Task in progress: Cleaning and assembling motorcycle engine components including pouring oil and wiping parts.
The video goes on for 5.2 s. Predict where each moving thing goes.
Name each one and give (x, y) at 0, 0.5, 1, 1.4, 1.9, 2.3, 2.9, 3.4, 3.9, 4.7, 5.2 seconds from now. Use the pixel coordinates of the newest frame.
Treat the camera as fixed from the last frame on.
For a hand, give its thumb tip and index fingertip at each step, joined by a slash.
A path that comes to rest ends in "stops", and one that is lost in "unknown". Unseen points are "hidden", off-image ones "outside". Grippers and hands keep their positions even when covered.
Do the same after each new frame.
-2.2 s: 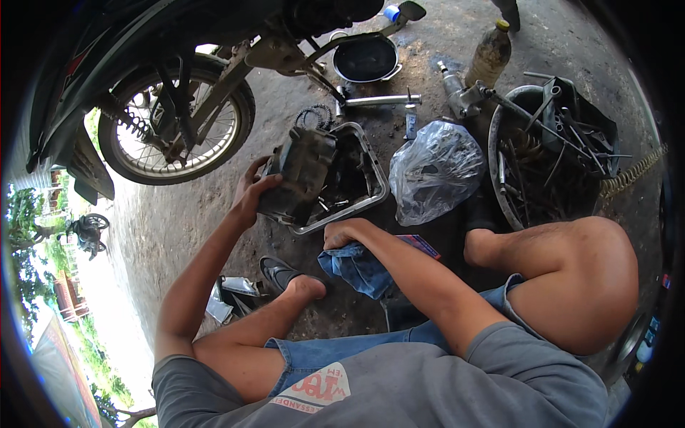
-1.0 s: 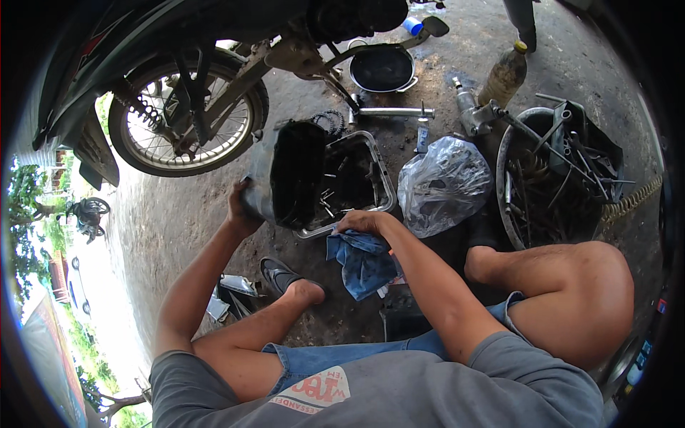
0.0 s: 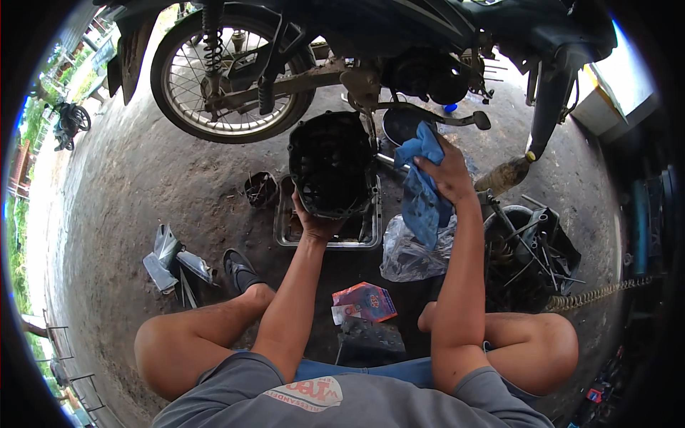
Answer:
metal engine clutch cover: (331, 166) (352, 168) (375, 182) (378, 183) (374, 183) (386, 193) (373, 200) (381, 203) (388, 212) stops
blue cleaning rag: (423, 187) (416, 193) (422, 191) (450, 173) (422, 221) (437, 201) (453, 201) (439, 194) (459, 191) (470, 170) (475, 180)
left hand: (294, 189)/(326, 169) (319, 185)/(352, 167) (350, 186)/(376, 173) (357, 181)/(383, 170) (356, 183)/(378, 173) (365, 188)/(384, 176) (356, 188)/(373, 177) (360, 187)/(377, 177) (362, 191)/(379, 181) (360, 192)/(379, 183) (350, 195)/(371, 187)
right hand: (411, 156)/(425, 125) (396, 184)/(403, 162) (418, 227)/(402, 204) (442, 198)/(426, 186) (414, 203)/(426, 188) (427, 176)/(443, 161) (455, 162)/(467, 150) (430, 180)/(431, 162) (448, 162)/(452, 152) (449, 186)/(435, 169) (460, 189)/(446, 176)

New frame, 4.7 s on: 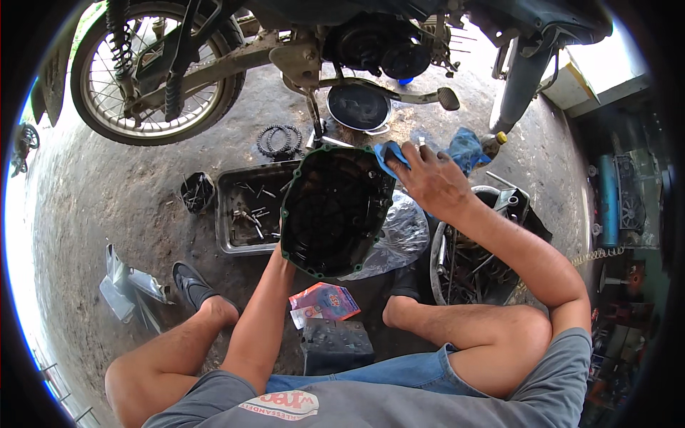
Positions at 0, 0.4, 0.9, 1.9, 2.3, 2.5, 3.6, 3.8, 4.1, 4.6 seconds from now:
metal engine clutch cover: (337, 212) (334, 211) (337, 213) (341, 216) (333, 211) (330, 208) (312, 180) (314, 176) (313, 168) (320, 164)
blue cleaning rag: (433, 158) (439, 167) (427, 155) (436, 173) (438, 183) (437, 187) (381, 207) (382, 228) (372, 251) (356, 258)
left hand: (303, 190)/(325, 176) (292, 194)/(315, 180) (296, 193)/(323, 182) (291, 200)/(315, 199) (283, 199)/(309, 196) (280, 199)/(306, 194) (271, 183)/(306, 167) (271, 189)/(307, 171) (268, 194)/(305, 173) (278, 192)/(307, 173)
right hand: (409, 177)/(391, 158) (422, 178)/(404, 164) (393, 167)/(371, 155) (415, 183)/(393, 169) (420, 187)/(400, 177) (420, 182)/(399, 171) (387, 206)/(366, 180) (376, 223)/(360, 193) (369, 249)/(354, 216) (354, 250)/(343, 217)

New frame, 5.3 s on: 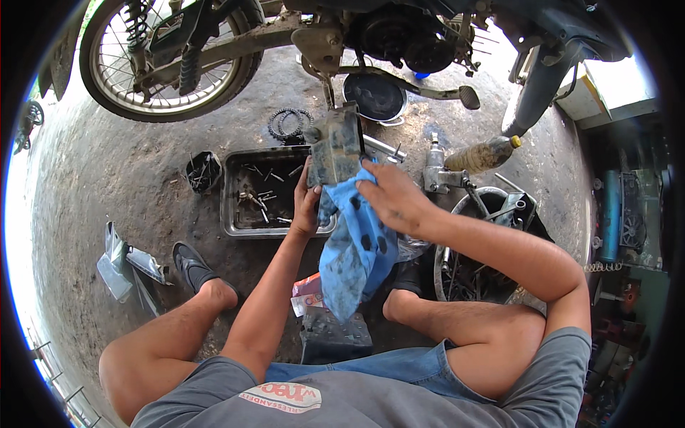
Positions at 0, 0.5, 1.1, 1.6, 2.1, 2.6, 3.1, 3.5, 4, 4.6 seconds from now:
metal engine clutch cover: (338, 152) (347, 162) (331, 175) (357, 198) (368, 205) (372, 216) (376, 216) (376, 216) (376, 212) (373, 211)
blue cleaning rag: (356, 241) (378, 203) (404, 232) (424, 229) (421, 220) (417, 203) (409, 207) (422, 196) (416, 200) (404, 206)
left hand: (317, 188)/(318, 160) (323, 192)/(320, 161) (277, 182)/(314, 174) (301, 187)/(333, 187) (326, 189)/(361, 199) (333, 195)/(365, 205) (332, 200)/(366, 209) (336, 197)/(369, 206) (331, 195)/(365, 205) (330, 196)/(364, 207)
right hand: (361, 181)/(364, 171) (401, 144)/(394, 149) (434, 223)/(433, 207) (451, 193)/(439, 200) (419, 200)/(401, 190) (385, 177)/(381, 154) (365, 213)/(351, 185) (387, 185)/(382, 162) (370, 218)/(351, 190) (378, 226)/(363, 211)

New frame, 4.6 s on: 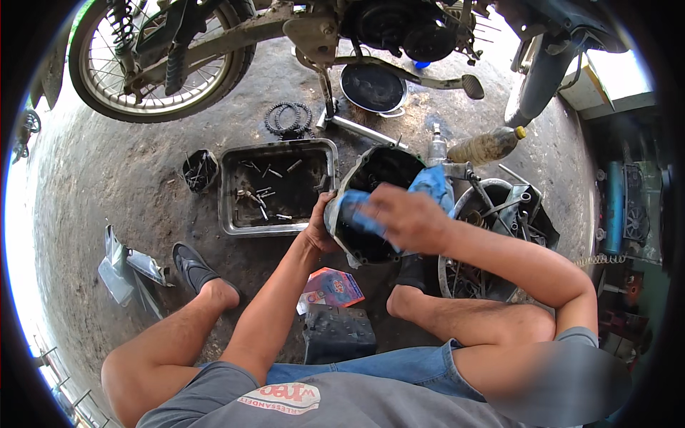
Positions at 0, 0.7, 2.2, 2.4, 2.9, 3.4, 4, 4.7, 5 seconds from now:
metal engine clutch cover: (375, 205) (345, 180) (344, 170) (337, 166) (336, 163) (337, 160) (349, 176) (354, 194) (353, 195)
blue cleaning rag: (407, 201) (430, 217) (407, 231) (391, 226) (386, 223) (391, 222) (412, 218) (420, 206) (428, 200)
left hand: (330, 191)/(366, 202) (293, 177)/(332, 173) (295, 174)/(334, 164) (292, 174)/(330, 162) (291, 178)/(330, 165) (288, 177)/(332, 162) (297, 178)/(338, 161) (307, 178)/(344, 171) (314, 180)/(348, 178)
right hand: (380, 223)/(364, 208) (448, 201)/(451, 188) (387, 235)/(388, 221) (386, 213)/(390, 203) (382, 206)/(388, 199) (391, 196)/(398, 191) (399, 185)/(409, 179) (415, 169)/(425, 166) (417, 164)/(428, 162)

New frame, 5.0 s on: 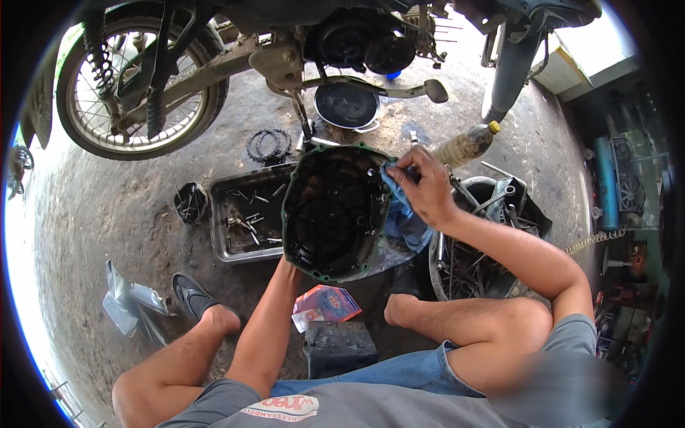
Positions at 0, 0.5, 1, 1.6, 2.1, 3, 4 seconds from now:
metal engine clutch cover: (336, 212) (329, 214) (315, 220) (334, 231) (341, 238) (348, 244) (339, 235)
blue cleaning rag: (405, 209) (408, 196) (397, 205) (408, 206) (420, 203) (416, 209) (419, 215)
left hand: (297, 203)/(330, 197) (296, 207)/(326, 203) (284, 210)/(313, 205) (290, 212)/(317, 209) (291, 216)/(317, 214) (297, 219)/(318, 221) (296, 218)/(320, 219)
right hand: (390, 175)/(401, 172) (408, 145)/(413, 145) (389, 168)/(394, 160) (385, 185)/(393, 173) (393, 191)/(400, 174) (397, 205)/(404, 188) (401, 206)/(411, 193)

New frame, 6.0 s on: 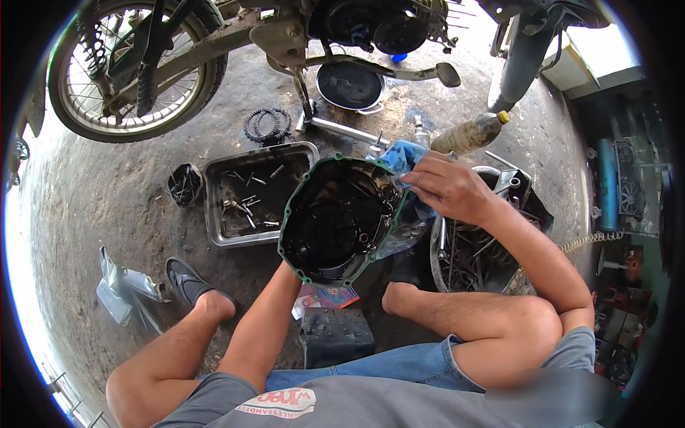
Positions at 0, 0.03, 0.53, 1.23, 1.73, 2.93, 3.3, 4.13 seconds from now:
metal engine clutch cover: (340, 220) (340, 220) (343, 207) (362, 218) (370, 212) (280, 165) (340, 168) (423, 163)
blue cleaning rag: (409, 180) (408, 180) (407, 195) (434, 192) (435, 191) (401, 235) (412, 257) (412, 257)
left hand: (312, 207)/(342, 208) (311, 207)/(341, 207) (293, 200)/(324, 196) (319, 203)/(349, 209) (323, 198)/(356, 204) (232, 184)/(269, 167) (296, 187)/(326, 175) (426, 205)/(364, 167)
right hand: (418, 190)/(408, 181) (417, 191)/(409, 182) (398, 224)/(390, 216) (377, 179)/(373, 163) (372, 227)/(350, 207) (410, 286)/(408, 276) (386, 187)/(368, 210) (434, 191)/(418, 197)

